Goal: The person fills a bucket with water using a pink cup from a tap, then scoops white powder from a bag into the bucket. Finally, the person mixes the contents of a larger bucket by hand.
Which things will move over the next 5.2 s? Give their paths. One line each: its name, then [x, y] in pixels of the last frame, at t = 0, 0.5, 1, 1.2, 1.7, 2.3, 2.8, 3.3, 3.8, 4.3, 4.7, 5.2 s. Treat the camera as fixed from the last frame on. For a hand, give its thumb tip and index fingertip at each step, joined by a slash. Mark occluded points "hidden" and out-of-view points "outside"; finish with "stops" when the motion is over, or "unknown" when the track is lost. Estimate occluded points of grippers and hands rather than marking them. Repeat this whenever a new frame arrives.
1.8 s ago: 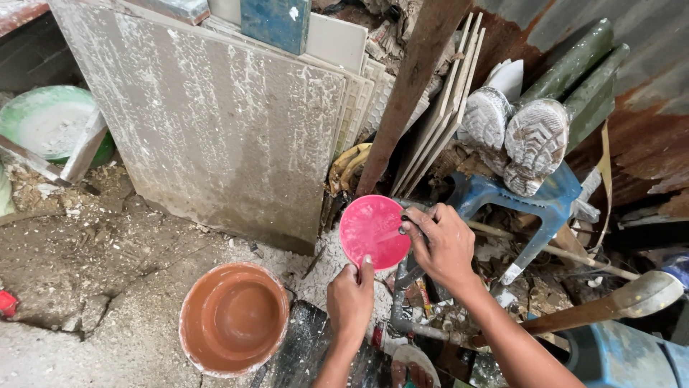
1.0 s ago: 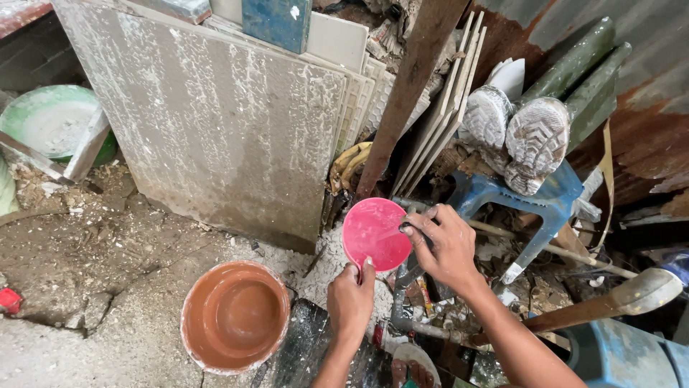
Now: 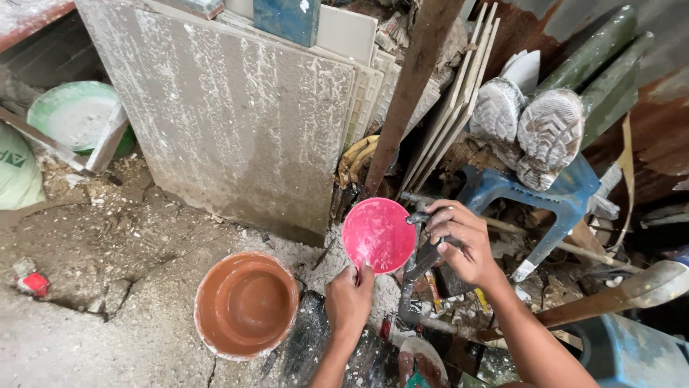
pink plastic dipper cup: [379, 235] [333, 254] [246, 307] [228, 328] [220, 349] [208, 357] [212, 348] [207, 352] [220, 324] [312, 253] [379, 241] [381, 234]
dark water tap handle: [431, 224] [437, 238] [437, 238] [437, 238] [437, 238] [437, 238] [437, 238] [437, 238] [437, 238] [437, 238] [421, 227] [420, 222]
left hand: [367, 266]/[363, 284] [323, 291]/[320, 308] [249, 343]/[259, 365] [239, 358]/[245, 379] [232, 376]/outside [224, 381]/outside [229, 372]/outside [233, 373]/[228, 387] [237, 370]/[230, 359] [308, 293]/[293, 291] [371, 279]/[358, 277] [379, 272]/[370, 276]
right hand: [438, 244]/[436, 239] [454, 239]/[439, 224] [317, 306]/[311, 301] [299, 324]/[294, 308] [296, 324]/[293, 312] [296, 316]/[293, 314] [299, 315]/[294, 316] [297, 313]/[294, 317] [311, 302]/[305, 303] [473, 266]/[461, 243] [420, 251]/[409, 225] [406, 228]/[405, 212]

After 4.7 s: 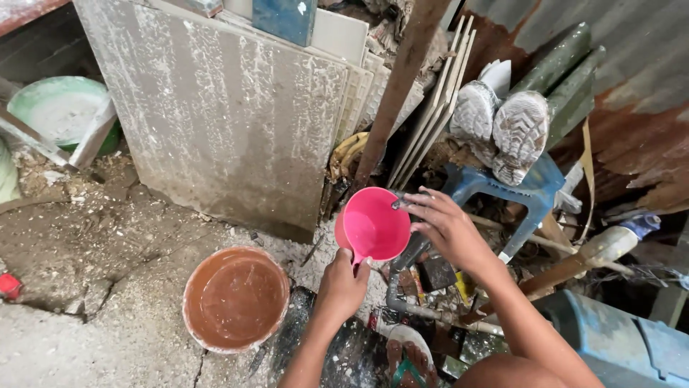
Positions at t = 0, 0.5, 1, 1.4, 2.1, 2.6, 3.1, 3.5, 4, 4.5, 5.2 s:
pink plastic dipper cup: [374, 224] [375, 218] [376, 216] [375, 217] [375, 218] [377, 220] [369, 221] [365, 222] [309, 235] [188, 317] [191, 327]
dark water tap handle: [415, 207] [413, 204] [409, 205] [409, 205] [409, 208] [423, 212] [420, 215] [418, 213] [432, 218] stops
left hand: [367, 259]/[354, 259] [374, 253]/[364, 259] [376, 253]/[366, 259] [373, 255]/[368, 262] [374, 254]/[368, 262] [373, 258]/[369, 265] [369, 257]/[363, 265] [365, 260]/[362, 267] [316, 272]/[308, 278] [226, 338]/[213, 348] [230, 364]/[219, 356]
right hand: [413, 229]/[403, 206] [400, 210]/[398, 195] [405, 208]/[402, 195] [405, 208]/[403, 196] [406, 210]/[405, 199] [427, 226]/[428, 225] [425, 226]/[422, 223] [424, 225]/[421, 224] [415, 250]/[410, 244] [282, 293]/[285, 297] [280, 298]/[284, 301]

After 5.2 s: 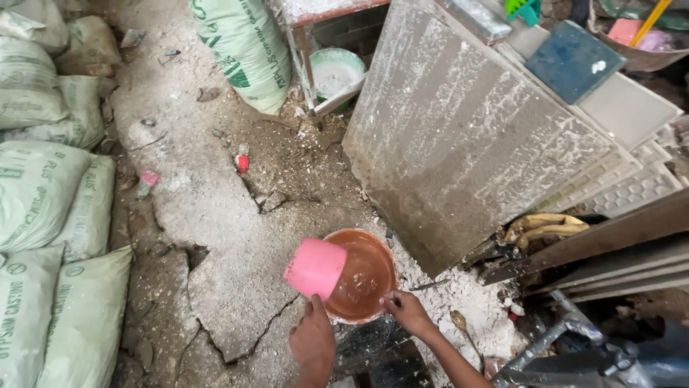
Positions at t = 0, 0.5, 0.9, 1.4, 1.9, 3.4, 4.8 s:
pink plastic dipper cup: [315, 268] [404, 207] outside outside hidden hidden hidden
orange-brown plastic bucket: [354, 276] [360, 279] [360, 279] [360, 279] [357, 275] hidden outside
left hand: [320, 317]/[316, 305] [381, 260]/[387, 235] [588, 117]/[622, 97] [503, 167]/[542, 138] [323, 274]/[306, 271] unknown
right hand: [382, 300]/[383, 305] [451, 300]/[458, 286] [494, 328]/[489, 306] [431, 311]/[427, 305] [385, 256]/[398, 260] outside outside

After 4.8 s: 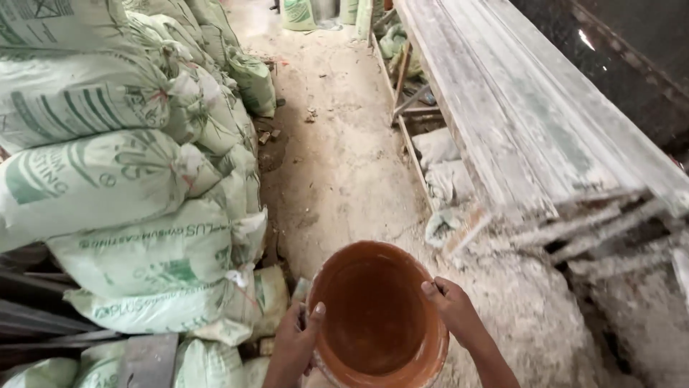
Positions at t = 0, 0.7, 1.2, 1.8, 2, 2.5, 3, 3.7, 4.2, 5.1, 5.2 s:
orange-brown plastic bucket: [377, 315] [348, 87] [342, 20] outside outside outside outside [314, 18] [315, 22] [313, 15] [313, 15]
left hand: [319, 303]/[317, 316] [314, 86]/[311, 99] [316, 24]/[314, 35] outside outside outside outside [305, 25]/[303, 26] [305, 27]/[302, 29] outside outside
right hand: [425, 282]/[430, 299] [383, 91]/[379, 101] [366, 25]/[363, 35] outside outside outside outside [324, 25]/[325, 30] [326, 30]/[330, 34] [293, 2]/[297, 3] [292, 5]/[296, 8]

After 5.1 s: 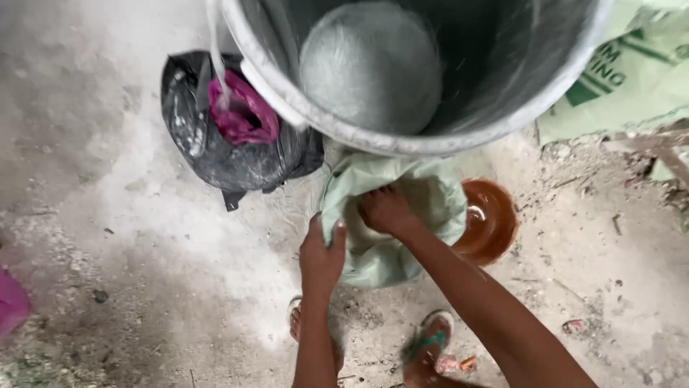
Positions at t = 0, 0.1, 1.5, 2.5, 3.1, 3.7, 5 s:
left hand: [337, 226]/[323, 215] [342, 226]/[330, 211] [352, 233]/[346, 208] [350, 242]/[329, 220] [355, 241]/[337, 221] [354, 242]/[336, 219] [341, 249]/[333, 227]
right hand: [361, 218]/[360, 195] [358, 222]/[359, 204] [355, 225]/[354, 221] [392, 206]/[390, 191] [474, 202]/[464, 199] [493, 205]/[484, 201] [349, 203]/[341, 197]

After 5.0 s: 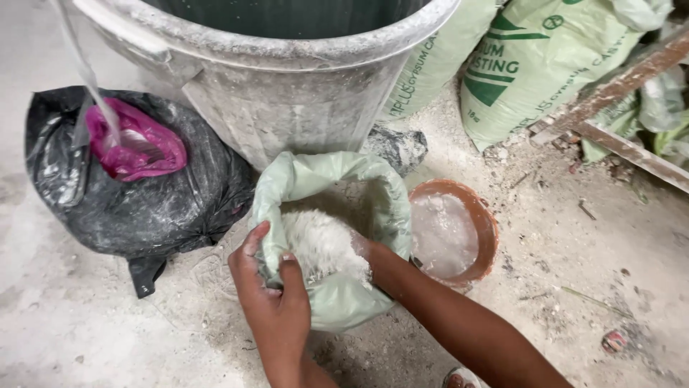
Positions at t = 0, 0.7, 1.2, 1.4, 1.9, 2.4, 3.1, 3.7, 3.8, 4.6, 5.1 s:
left hand: [285, 259]/[265, 226] [289, 250]/[265, 220] [295, 252]/[269, 219] [295, 251]/[270, 219] [281, 263]/[253, 230] [274, 263]/[249, 228] [283, 265]/[260, 229] [283, 259]/[257, 227] [284, 258]/[256, 227] [290, 256]/[266, 223] [294, 264]/[278, 226]
right hand: [304, 247]/[295, 244] [434, 225]/[418, 228] [461, 203]/[443, 210] [452, 193]/[445, 189] [330, 239]/[349, 219] [323, 240]/[334, 234] [320, 264]/[327, 266] [391, 215]/[379, 221] [414, 208]/[400, 213] [444, 190]/[438, 192] [302, 236]/[315, 221]

